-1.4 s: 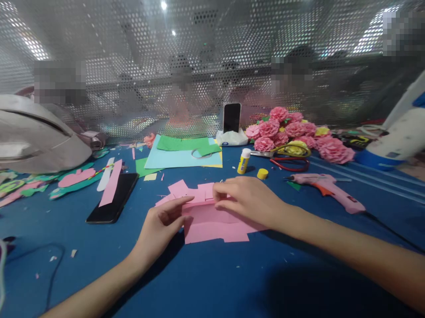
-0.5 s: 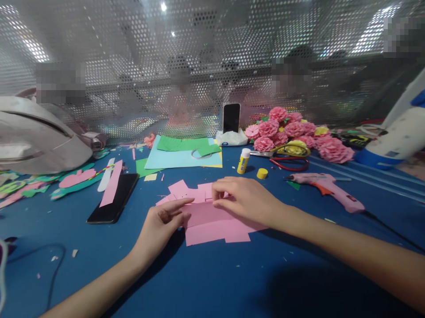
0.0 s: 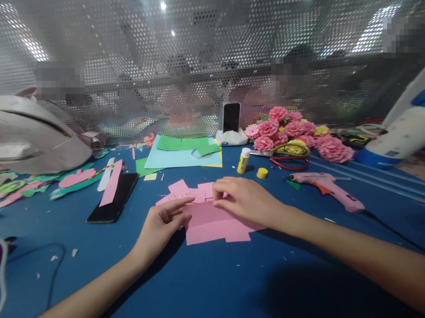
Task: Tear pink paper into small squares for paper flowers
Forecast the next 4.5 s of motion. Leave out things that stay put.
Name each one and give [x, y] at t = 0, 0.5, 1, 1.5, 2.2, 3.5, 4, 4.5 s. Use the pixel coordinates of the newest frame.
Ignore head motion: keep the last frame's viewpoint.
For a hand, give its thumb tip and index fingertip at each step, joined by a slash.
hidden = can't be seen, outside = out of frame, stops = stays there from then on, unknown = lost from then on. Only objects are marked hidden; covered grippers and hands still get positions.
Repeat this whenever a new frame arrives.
creased pink paper sheet: [216, 222] [216, 221] [219, 219] [220, 213] [217, 224] [220, 223] [217, 225] [218, 231]
left hand: [192, 215]/[195, 199] [191, 214]/[194, 200] [191, 211]/[191, 198] [188, 209]/[189, 197] [180, 217]/[182, 207] [208, 209]/[218, 208] [207, 210]/[216, 206] [211, 213]/[217, 214]
right hand: [216, 201]/[220, 203] [216, 200]/[220, 203] [221, 197]/[218, 194] [245, 194]/[249, 196] [254, 214]/[259, 212] [255, 212]/[257, 212] [230, 217]/[218, 206] [226, 212]/[218, 209]

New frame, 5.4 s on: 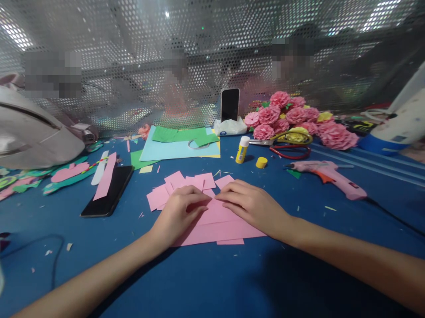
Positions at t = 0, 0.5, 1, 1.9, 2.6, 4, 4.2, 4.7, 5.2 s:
creased pink paper sheet: [214, 222] [214, 225] [214, 227] [220, 223] [216, 243] [214, 230] [215, 231] [215, 234] [216, 246]
left hand: [206, 206]/[215, 202] [207, 206]/[213, 204] [208, 205]/[206, 211] [216, 215]/[221, 216] [221, 218]/[220, 219] [185, 213]/[186, 219] [187, 218]/[181, 221] [180, 238]/[182, 236] [175, 246]/[190, 243]
right hand: [224, 203]/[215, 200] [224, 203]/[217, 205] [226, 203]/[225, 210] [249, 210]/[242, 215] [248, 214]/[240, 216] [246, 214]/[252, 212] [246, 214]/[251, 213] [249, 211]/[252, 215] [256, 214]/[254, 226]

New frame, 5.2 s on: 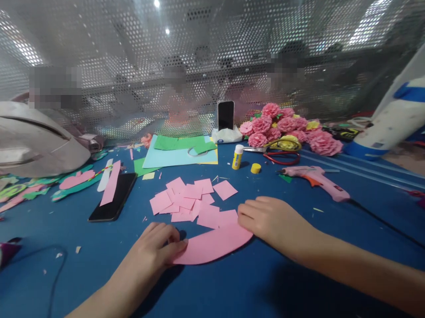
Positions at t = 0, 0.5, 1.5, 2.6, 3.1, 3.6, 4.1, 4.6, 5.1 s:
creased pink paper sheet: [214, 245] [217, 247] [222, 247] [211, 245] [209, 246] [207, 232] [202, 218] [196, 200] [208, 199]
left hand: [177, 245]/[190, 243] [141, 260]/[182, 246] [182, 250]/[208, 234] [199, 229]/[187, 241] [165, 253]/[155, 272] [166, 244]/[159, 258] [216, 205]/[217, 206] [197, 174]/[211, 187] [205, 183]/[200, 181]
right hand: [249, 215]/[248, 226] [254, 224]/[260, 232] [251, 224]/[253, 222] [244, 208]/[253, 214] [239, 204]/[250, 208] [242, 197]/[244, 201] [223, 168]/[225, 170] [214, 174]/[214, 180] [218, 171]/[227, 181]

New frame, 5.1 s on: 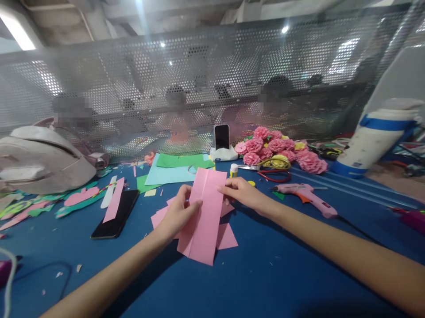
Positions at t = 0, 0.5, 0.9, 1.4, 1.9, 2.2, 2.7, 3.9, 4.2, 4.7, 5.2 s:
creased pink paper sheet: [205, 215] [203, 207] [208, 214] [217, 222] [215, 252] [219, 262] [225, 266] [221, 263] [219, 257] [219, 261] [224, 260]
left hand: [202, 199]/[198, 198] [200, 198]/[197, 196] [206, 202]/[205, 196] [222, 226]/[221, 201] [212, 202]/[204, 204] [214, 216]/[210, 210] [211, 213]/[208, 223] [213, 229]/[203, 231] [212, 227]/[203, 233] [211, 231]/[202, 232] [208, 222]/[202, 226]
right hand: [213, 189]/[222, 198] [219, 177]/[216, 176] [220, 174]/[219, 182] [216, 186]/[215, 184] [214, 209]/[215, 206] [214, 207]/[217, 215] [215, 214]/[219, 222] [207, 225]/[215, 225] [207, 227]/[216, 226] [206, 227]/[216, 226] [208, 224]/[218, 223]

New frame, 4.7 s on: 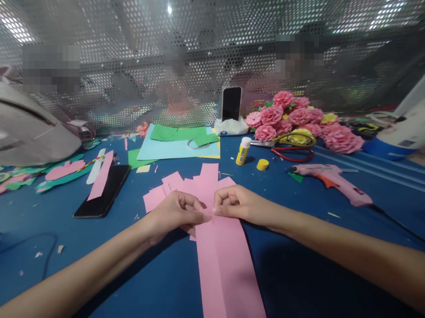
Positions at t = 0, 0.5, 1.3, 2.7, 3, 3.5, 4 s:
creased pink paper sheet: [226, 261] [231, 258] [231, 255] [230, 251] [230, 249] [223, 244] [225, 242]
left hand: [216, 222]/[204, 221] [212, 209]/[203, 212] [214, 213]/[206, 214] [212, 208]/[206, 209] [212, 209]/[209, 207] [212, 208]/[209, 204] [210, 206]/[207, 206]
right hand: [210, 217]/[222, 214] [212, 213]/[225, 210] [215, 216]/[212, 207] [213, 213]/[206, 202] [213, 213]/[209, 202] [212, 206]/[205, 194] [212, 206]/[208, 196]

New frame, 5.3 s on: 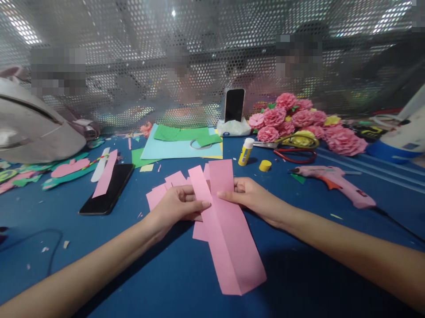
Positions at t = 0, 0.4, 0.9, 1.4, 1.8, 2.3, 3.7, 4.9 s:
creased pink paper sheet: [225, 223] [221, 222] [223, 222] [221, 214] [221, 212] [219, 207] [217, 194] [217, 187]

